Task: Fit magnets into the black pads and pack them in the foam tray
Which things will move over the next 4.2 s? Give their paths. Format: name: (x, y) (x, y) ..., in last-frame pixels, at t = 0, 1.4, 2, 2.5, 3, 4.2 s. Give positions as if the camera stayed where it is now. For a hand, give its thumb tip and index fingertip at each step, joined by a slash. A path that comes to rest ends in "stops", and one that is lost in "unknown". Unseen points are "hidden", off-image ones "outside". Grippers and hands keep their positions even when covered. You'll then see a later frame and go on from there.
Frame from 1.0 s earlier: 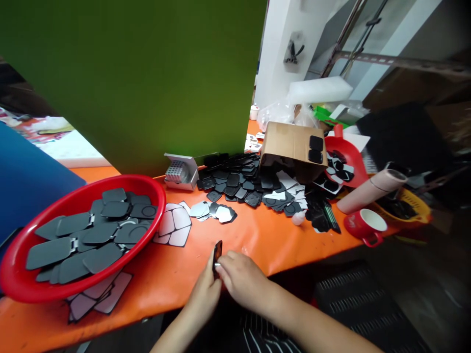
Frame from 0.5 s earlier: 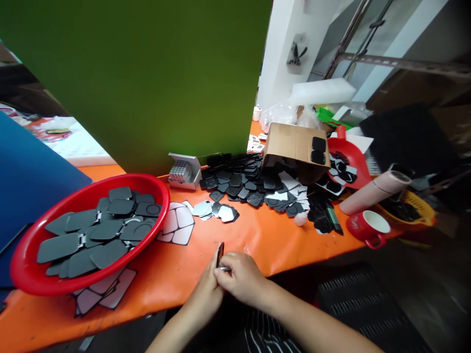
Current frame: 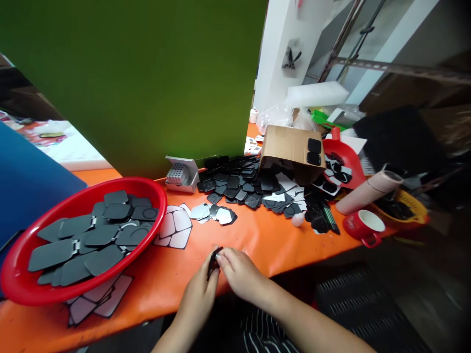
black hinged pad: (214, 261) (219, 279) (206, 273) (202, 273) (201, 271) (198, 270)
small stack of silver magnets: (219, 257) hidden (213, 267) (214, 268) (216, 261) (210, 254)
left hand: (218, 269)/(217, 251) (215, 288)/(224, 267) (208, 266)/(209, 262) (199, 262)/(201, 258) (198, 261)/(198, 248) outside/(130, 352)
right hand: (221, 258)/(219, 266) (223, 265)/(226, 277) (218, 264)/(212, 275) (220, 263)/(211, 272) (220, 263)/(214, 266) (206, 255)/(202, 254)

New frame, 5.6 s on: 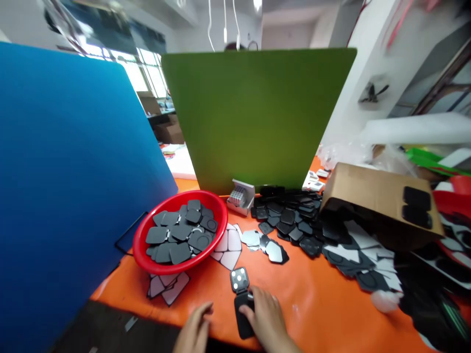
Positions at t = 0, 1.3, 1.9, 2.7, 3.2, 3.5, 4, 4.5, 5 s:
black hinged pad: (244, 303) (248, 331) (245, 314) (251, 313) (258, 317) (259, 319) (262, 326) (250, 299) (261, 307)
small stack of silver magnets: (250, 296) hidden (262, 309) (259, 309) hidden hidden hidden (272, 307) (275, 306)
left hand: (209, 324)/(210, 310) (243, 348)/(257, 323) (246, 308)/(250, 302) (253, 305)/(256, 303) (260, 324)/(265, 306) (258, 333)/(268, 312) (261, 348)/(273, 333) (251, 277)/(249, 268) (262, 317)/(268, 299)
right hand: (247, 308)/(249, 295) (259, 312)/(259, 330) (266, 303)/(261, 316) (264, 311)/(257, 323) (271, 308)/(267, 325) (273, 312)/(272, 330) (275, 320)/(275, 334) (278, 301)/(270, 313) (273, 298)/(271, 314)

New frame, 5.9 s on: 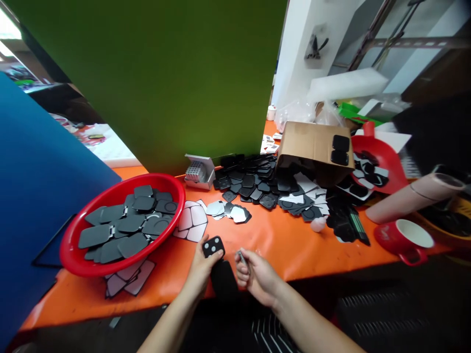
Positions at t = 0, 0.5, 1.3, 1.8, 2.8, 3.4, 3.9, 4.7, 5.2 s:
black hinged pad: (112, 230) (112, 230) (106, 233) (180, 264) (227, 263) (230, 262) (230, 255) (233, 259) (231, 273)
black hinged pad: (219, 266) (206, 261) stops
small stack of silver magnets: (241, 256) (250, 243) (252, 243) (237, 256) (233, 258) (237, 257) (232, 261) (240, 266) (245, 249)
left hand: (220, 249)/(210, 237) (209, 245)/(207, 232) (155, 233)/(158, 216) (169, 264)/(178, 265) (232, 275)/(229, 254) (234, 278)/(234, 252) (238, 273)/(239, 257) (242, 272)/(242, 260) (236, 262)/(234, 256)
right hand: (243, 249)/(238, 260) (251, 244)/(249, 247) (252, 247)/(248, 246) (242, 252)/(238, 258) (236, 260)/(235, 263) (230, 265)/(231, 262) (228, 264)/(232, 268) (231, 266)/(237, 276) (248, 250)/(245, 261)

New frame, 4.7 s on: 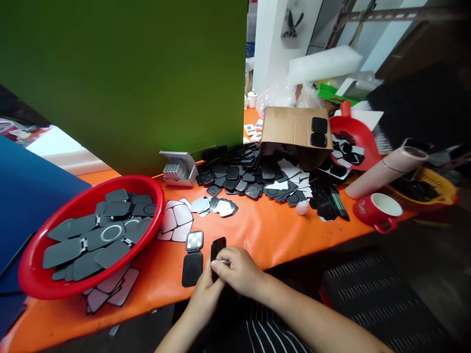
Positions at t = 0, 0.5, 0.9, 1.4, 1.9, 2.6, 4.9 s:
black hinged pad: (218, 255) (216, 269) (220, 262) (215, 261) (219, 249) (215, 255) (211, 257)
small stack of silver magnets: (223, 262) (228, 244) (227, 244) (226, 245) (222, 252) hidden (241, 246)
left hand: (227, 267)/(228, 254) (220, 258)/(219, 252) (221, 272)/(224, 249) (218, 251)/(219, 243) (219, 264)/(223, 252) (218, 256)/(220, 244) unknown
right hand: (214, 263)/(221, 272) (230, 245)/(228, 256) (228, 248)/(226, 261) (230, 238)/(225, 252) (215, 252)/(219, 263) (224, 244)/(223, 260) (239, 248)/(241, 253)

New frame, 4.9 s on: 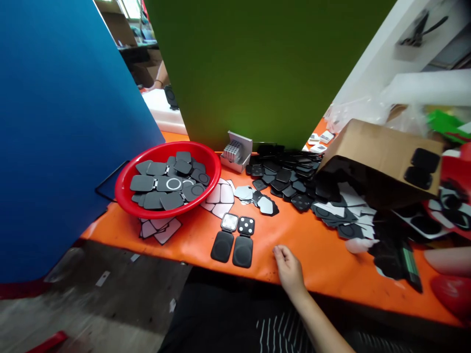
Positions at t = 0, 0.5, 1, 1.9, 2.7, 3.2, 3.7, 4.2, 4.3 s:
black hinged pad: (182, 196) (182, 196) (182, 196) (246, 263) (248, 253) (251, 247) (249, 260) (247, 251) (252, 254)
small stack of silver magnets: (277, 249) (275, 248) (278, 244) (261, 260) (261, 260) (262, 259) (274, 250) hidden hidden
right hand: (276, 250)/(273, 256) (279, 251)/(274, 248) (282, 245)/(276, 245) (264, 264)/(262, 272) (262, 254)/(257, 258) (261, 262)/(262, 265) (279, 247)/(271, 259) stops

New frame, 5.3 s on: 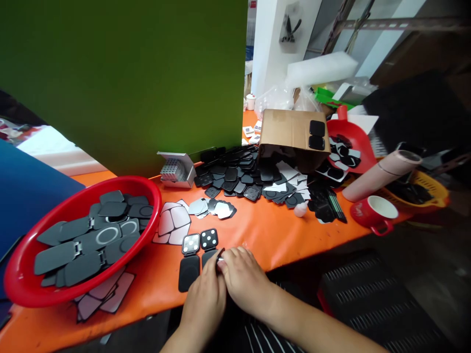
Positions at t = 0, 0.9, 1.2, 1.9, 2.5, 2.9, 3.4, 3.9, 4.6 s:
black hinged pad: (219, 260) (211, 268) (221, 269) (238, 256) (232, 252) (227, 248) (227, 248) hidden hidden
small stack of silver magnets: (220, 261) (222, 262) (237, 258) (269, 250) (268, 236) (257, 219) (246, 217) hidden hidden
left hand: (219, 272)/(221, 254) (213, 260)/(215, 254) (221, 277)/(224, 258) (234, 247)/(233, 233) (244, 271)/(247, 246) (210, 230)/(215, 219) (173, 171)/(169, 165) (175, 171)/(170, 164) (174, 179)/(175, 162)
right hand: (223, 263)/(222, 267) (226, 259)/(222, 276) (228, 255)/(229, 273) (265, 242)/(267, 256) (272, 230)/(267, 239) (256, 220)/(254, 220) (245, 213)/(242, 217) (180, 160)/(176, 161) (181, 170)/(182, 173)

